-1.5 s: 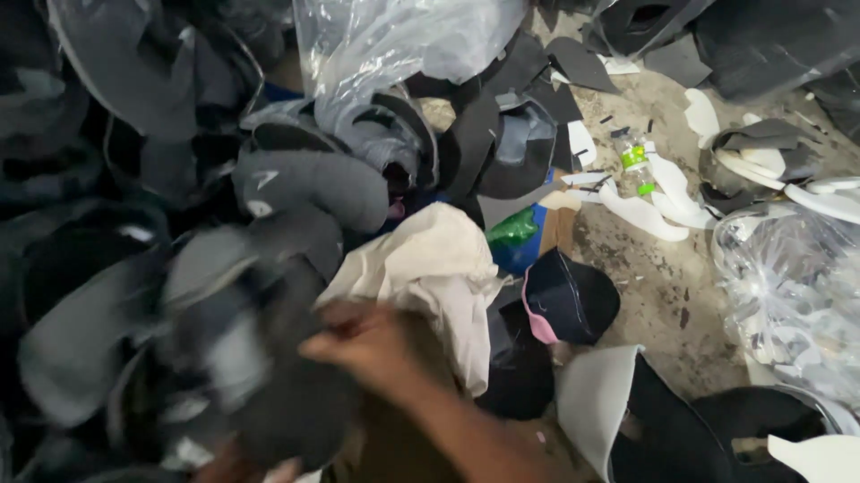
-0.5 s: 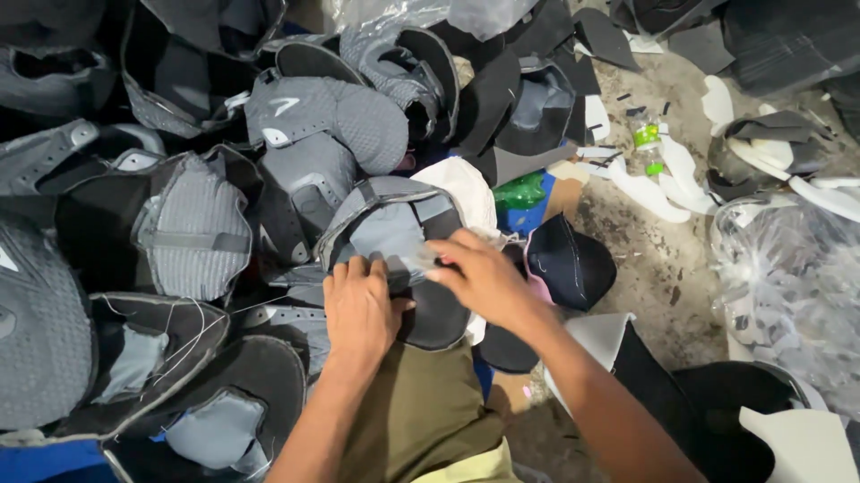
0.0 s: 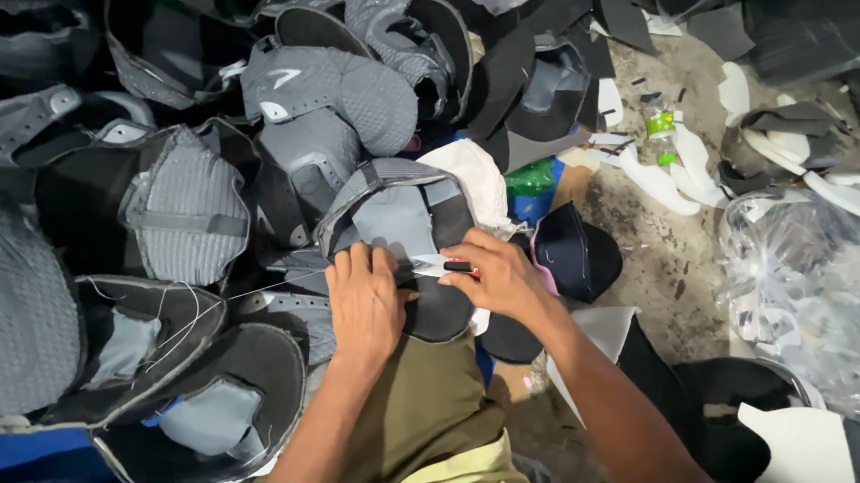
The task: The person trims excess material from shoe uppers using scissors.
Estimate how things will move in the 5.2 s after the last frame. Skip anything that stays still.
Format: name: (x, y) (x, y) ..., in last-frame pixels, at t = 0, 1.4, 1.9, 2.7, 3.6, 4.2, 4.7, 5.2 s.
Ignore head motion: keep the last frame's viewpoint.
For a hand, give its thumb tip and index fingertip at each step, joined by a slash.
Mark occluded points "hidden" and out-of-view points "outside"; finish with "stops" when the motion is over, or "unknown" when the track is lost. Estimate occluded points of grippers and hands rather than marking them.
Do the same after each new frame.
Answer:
red-handled thread snips: (443, 266) (441, 259) (489, 237) (504, 232) (456, 186) (433, 207) (426, 202) (427, 200)
grey knit shoe upper: (403, 244) (405, 243) (407, 246) (410, 261) (395, 270) (407, 277) stops
left hand: (410, 294)/(389, 266) (377, 278)/(374, 279) (313, 275)/(298, 254) (366, 195)/(367, 195) (257, 167)/(272, 170) (400, 206)/(389, 197) (393, 196)/(391, 194) (383, 190)/(375, 191)
right hand: (441, 279)/(443, 252) (433, 268)/(437, 251) (462, 248)/(474, 229) (479, 244)/(491, 218) (439, 197)/(461, 188) (443, 223)/(448, 206) (429, 217)/(440, 207) (427, 210)/(450, 199)

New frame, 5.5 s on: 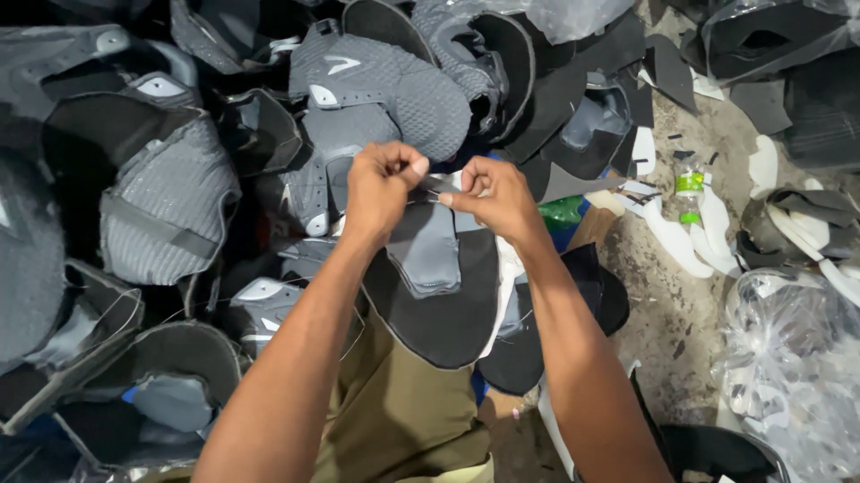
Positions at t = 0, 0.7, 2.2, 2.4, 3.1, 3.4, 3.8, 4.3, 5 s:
red-handled thread snips: (446, 189) (506, 258) (426, 242) (519, 241) (516, 247) (522, 263) (528, 272) (475, 281) (481, 275)
grey knit shoe upper: (430, 268) (434, 273) (409, 269) (419, 264) (425, 298) (433, 296) (445, 304) stops
left hand: (423, 168)/(416, 169) (362, 247)/(349, 220) (291, 240)/(274, 203) (335, 250)/(310, 227) (321, 333)/(344, 316) (389, 298)/(383, 279) (414, 288)/(406, 246) (425, 310)/(419, 275) (433, 296)/(419, 250)
right hand: (445, 202)/(466, 193) (480, 268)/(497, 267) (406, 244)/(425, 236) (486, 240)/(506, 237) (502, 253)/(498, 243) (521, 274)/(498, 254) (516, 272)/(503, 268) (481, 293)/(468, 266) (472, 281)/(480, 273)

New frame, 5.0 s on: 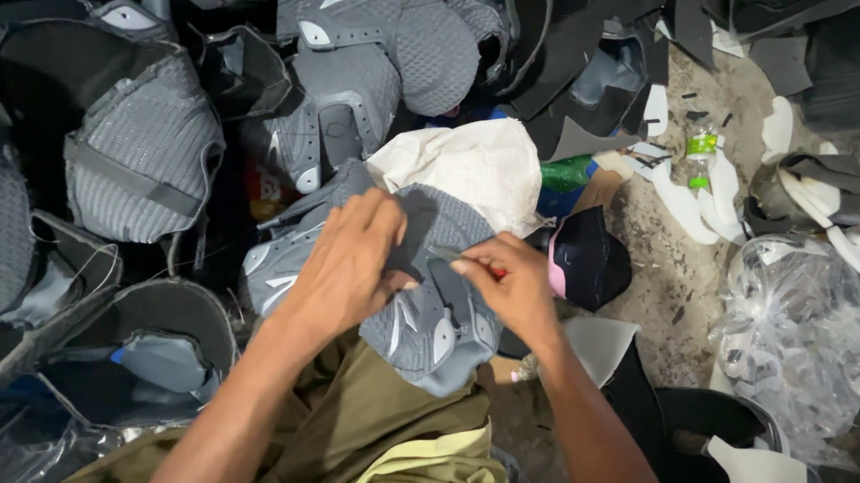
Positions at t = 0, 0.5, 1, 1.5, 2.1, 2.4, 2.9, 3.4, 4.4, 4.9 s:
red-handled thread snips: (468, 262) (539, 261) (553, 265) (548, 258) (546, 270) (555, 273) (644, 235) (591, 263) (570, 248) (578, 248)
grey knit shoe upper: (430, 288) (459, 276) (469, 245) (460, 250) (453, 274) (441, 281) (503, 243) (489, 210) (445, 193) (435, 187)
left hand: (412, 285)/(395, 234) (436, 369)/(405, 324) (385, 284)/(388, 267) (392, 267)/(385, 261) (449, 284)/(403, 214) (399, 133)/(392, 153) (439, 235)/(442, 220) (394, 201)/(419, 210) (408, 217)/(358, 174) (499, 278)/(499, 239)
right hand: (457, 267)/(467, 259) (516, 261)/(522, 266) (540, 256)/(542, 269) (533, 261)/(543, 278) (521, 280)/(523, 286) (524, 288)/(531, 293) (613, 243)/(619, 251) (568, 277)/(562, 263) (532, 248)/(532, 247) (535, 247)/(529, 255)

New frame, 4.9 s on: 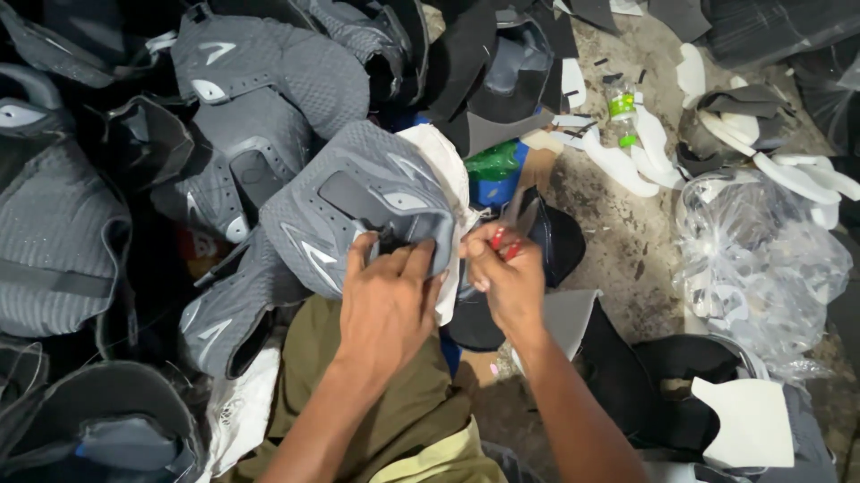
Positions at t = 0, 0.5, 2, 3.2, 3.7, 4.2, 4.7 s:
red-handled thread snips: (512, 229) (481, 267) (500, 229) (477, 259) (407, 316) (386, 240) (499, 244)
grey knit shoe upper: (360, 212) (362, 212) (383, 239) (376, 295) (383, 293) (387, 296) (393, 290)
left hand: (439, 278)/(429, 242) (421, 260)/(409, 233) (435, 348)/(444, 309) (355, 328)/(351, 302) (363, 327)/(364, 308) (367, 328)/(362, 303) (372, 320)/(374, 301)
right hand: (472, 240)/(471, 249) (487, 269)/(472, 290) (480, 224)/(482, 215) (475, 267)/(448, 255) (404, 313)/(365, 281) (352, 259)/(358, 275) (476, 264)/(483, 240)

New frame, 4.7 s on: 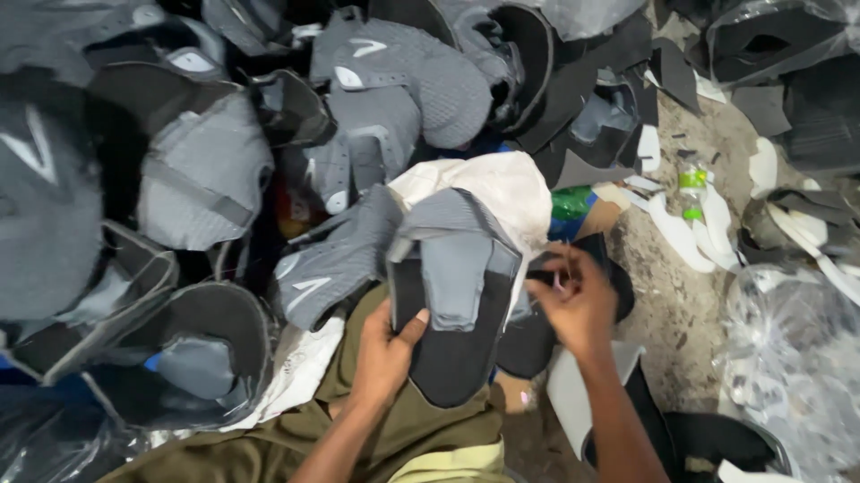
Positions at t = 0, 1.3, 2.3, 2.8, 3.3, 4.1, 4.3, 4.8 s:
red-handled thread snips: (560, 274) (487, 280) (607, 282) (566, 262) (568, 261) (551, 273) (572, 284) (556, 311)
grey knit shoe upper: (336, 260) (336, 260) (460, 265) (466, 255) (475, 269) (465, 273) (463, 274) (455, 280)
left hand: (426, 316)/(428, 299) (271, 296)/(258, 269) (474, 367)/(486, 308) (438, 295)/(438, 247) (521, 303)/(514, 261) (491, 276)/(486, 275) (486, 275)/(480, 275) (493, 292)/(487, 283)
right hand: (533, 288)/(544, 267) (460, 280)/(455, 277) (580, 275)/(566, 273) (530, 274)/(540, 245) (538, 278)/(532, 255) (523, 280)/(522, 253) (537, 283)/(543, 260) (528, 320)/(525, 288)

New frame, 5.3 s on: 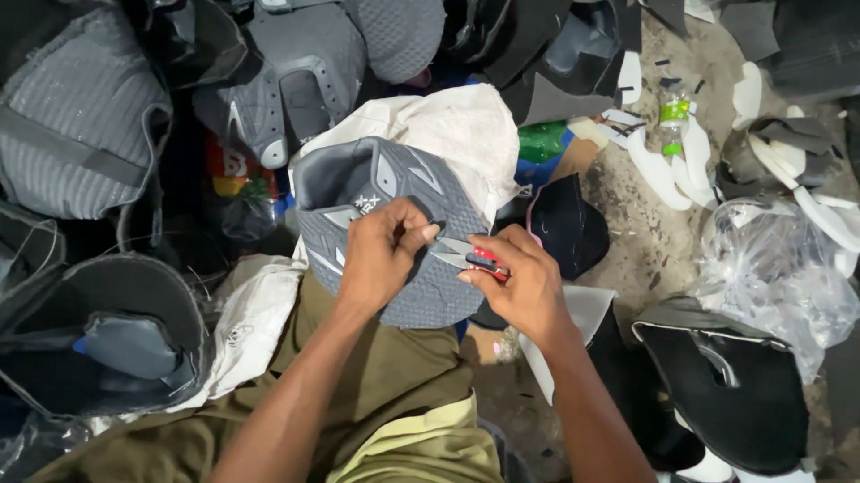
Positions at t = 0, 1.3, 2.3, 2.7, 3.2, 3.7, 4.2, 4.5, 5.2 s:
red-handled thread snips: (473, 258) (477, 265) (473, 266) (491, 269) (468, 267) (479, 269) (422, 251) (457, 245) (456, 225)
grey knit shoe upper: (390, 231) (385, 234) (396, 227) (407, 228) (402, 225) (399, 224) (395, 229) stops
left hand: (431, 228)/(418, 233) (403, 252)/(402, 239) (419, 301)/(429, 268) (436, 273)/(443, 258) (425, 266)/(421, 265) (334, 287)/(331, 290) (350, 313)/(324, 279) (347, 284)/(309, 258) (358, 283)/(318, 254)
right hand: (464, 278)/(471, 240) (467, 283)/(474, 255) (465, 288)/(472, 258) (484, 291)/(485, 262) (457, 286)/(466, 259) (468, 290)/(473, 265) (415, 262)/(425, 243) (441, 264)/(452, 236) (449, 235)/(463, 214)

